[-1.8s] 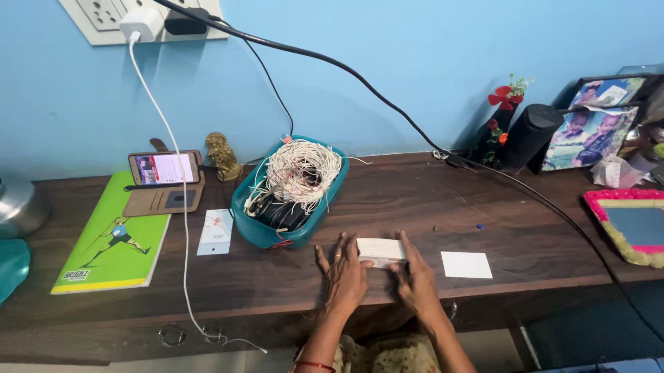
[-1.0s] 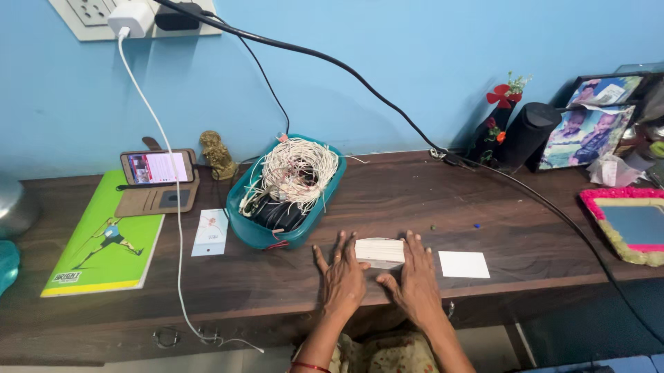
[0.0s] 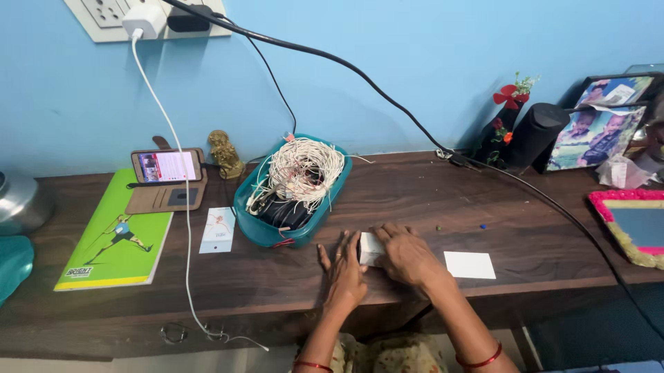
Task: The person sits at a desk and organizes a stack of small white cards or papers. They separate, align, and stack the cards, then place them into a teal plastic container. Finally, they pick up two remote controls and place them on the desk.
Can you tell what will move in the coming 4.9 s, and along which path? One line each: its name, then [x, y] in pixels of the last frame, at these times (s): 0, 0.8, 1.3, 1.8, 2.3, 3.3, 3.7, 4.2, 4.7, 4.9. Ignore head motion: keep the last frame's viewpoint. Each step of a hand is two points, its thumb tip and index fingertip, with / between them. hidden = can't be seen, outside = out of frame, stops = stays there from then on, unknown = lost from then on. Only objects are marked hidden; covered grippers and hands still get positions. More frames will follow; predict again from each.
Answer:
left hand: [361, 273]/[357, 233] [346, 255]/[339, 231] [344, 258]/[339, 233] [373, 260]/[351, 236] [374, 261]/[363, 230] [382, 267]/[361, 230] [385, 269]/[370, 234] [386, 271]/[367, 234] [375, 264]/[361, 231] [376, 263]/[364, 229]
right hand: [382, 262]/[376, 229] [388, 263]/[375, 235] [387, 263]/[375, 234] [371, 249]/[378, 230] [373, 254]/[381, 236] [354, 274]/[377, 219] [355, 280]/[379, 225] [356, 276]/[375, 227] [399, 253]/[417, 214] [388, 258]/[399, 221]

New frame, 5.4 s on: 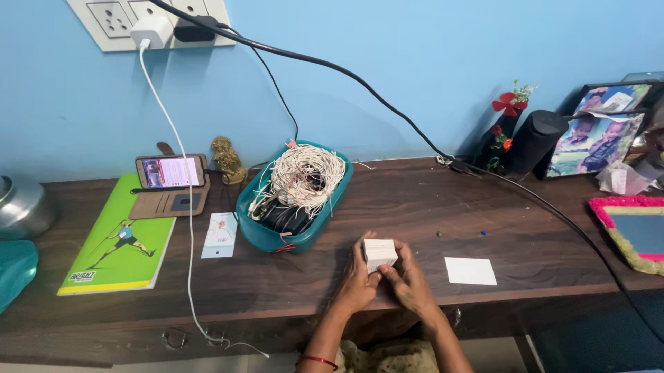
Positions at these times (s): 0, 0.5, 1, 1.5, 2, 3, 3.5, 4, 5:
loose white printed cards: [471, 271] [471, 271] [471, 271] [471, 271] [471, 271] [471, 271] [471, 271] [471, 271] [428, 274]
left hand: [377, 276]/[368, 232] [373, 273]/[351, 226] [368, 268]/[357, 229] [379, 270]/[363, 233] [365, 271]/[367, 236] [372, 264]/[367, 236] [364, 267]/[366, 240] stops
right hand: [381, 267]/[385, 242] [392, 263]/[392, 238] [380, 259]/[373, 241] [371, 269]/[382, 222] [399, 277]/[380, 236] [398, 262]/[429, 227] [398, 266]/[416, 240] [428, 270]/[434, 242] [448, 290]/[447, 282]

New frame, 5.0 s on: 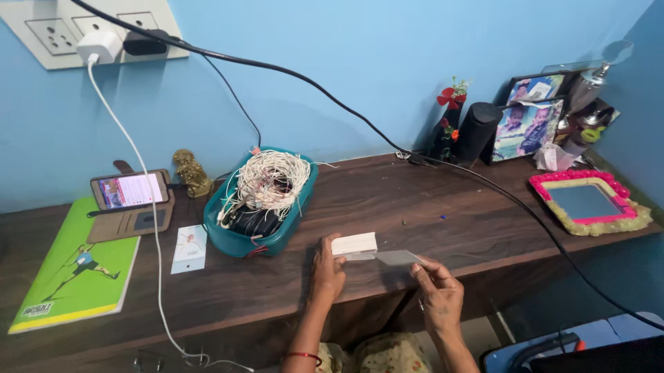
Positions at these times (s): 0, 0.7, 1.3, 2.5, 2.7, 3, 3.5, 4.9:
loose white printed cards: [398, 258] [394, 275] [420, 279] [380, 270] [378, 272] [374, 275] stops
left hand: [338, 263]/[337, 235] [349, 258]/[340, 231] [350, 257]/[339, 233] [355, 262]/[361, 252] [360, 264]/[360, 254] stops
right hand: [417, 268]/[415, 262] [410, 270]/[424, 263] [417, 275]/[415, 262] [393, 274]/[393, 267] [389, 277]/[392, 265] [389, 285]/[382, 264] [390, 290]/[380, 268] [386, 293]/[373, 275]

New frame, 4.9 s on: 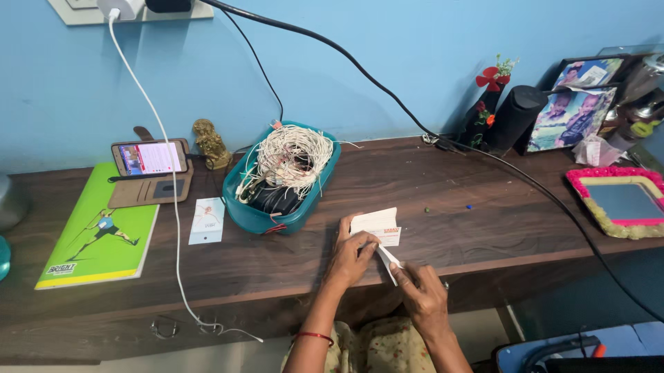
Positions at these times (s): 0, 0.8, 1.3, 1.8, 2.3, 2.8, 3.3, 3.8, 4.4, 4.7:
loose white printed cards: [390, 263] [391, 265] [391, 265] [392, 267] [387, 267] [389, 253] [401, 264] [409, 272] [397, 250] [514, 202]
right hand: [403, 280]/[392, 261] [406, 280]/[395, 261] [407, 276]/[395, 255] [398, 267]/[398, 254] [401, 264]/[397, 257] [408, 260]/[398, 249] [418, 279]/[408, 268] [432, 293]/[413, 281] [420, 252]/[419, 248] [503, 232]/[500, 217]

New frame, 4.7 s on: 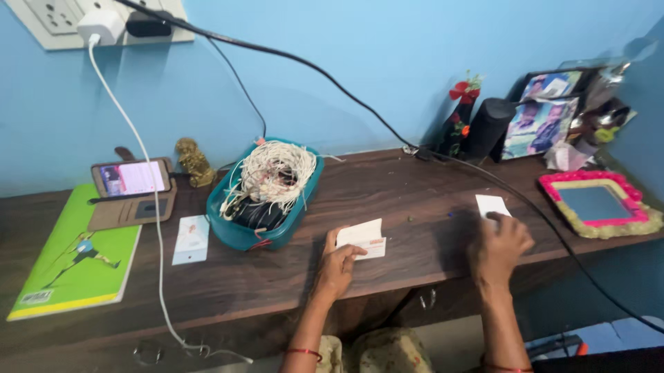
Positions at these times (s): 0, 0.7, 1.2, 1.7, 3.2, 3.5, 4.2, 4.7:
small green rubber band: [410, 219] [391, 239] [377, 254] [372, 253] [378, 258] stops
left hand: [352, 257]/[363, 252] [352, 258]/[356, 224] [354, 257]/[368, 249] [369, 260]/[364, 255] stops
right hand: [483, 237]/[479, 223] [413, 226]/[418, 223] [383, 252]/[381, 253] [375, 251]/[373, 254] [392, 245]/[392, 250] [387, 250]/[387, 246] [377, 260]/[377, 252] [383, 258]/[384, 257]

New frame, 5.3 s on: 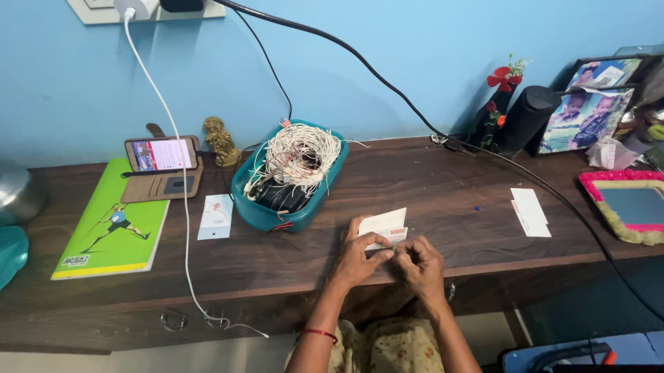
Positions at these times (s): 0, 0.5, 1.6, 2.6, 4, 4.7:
right hand: [400, 251]/[401, 249] [399, 249]/[400, 248] [407, 244]/[404, 245] [398, 249]/[395, 249] [401, 251]/[400, 250] [420, 239]/[419, 238]

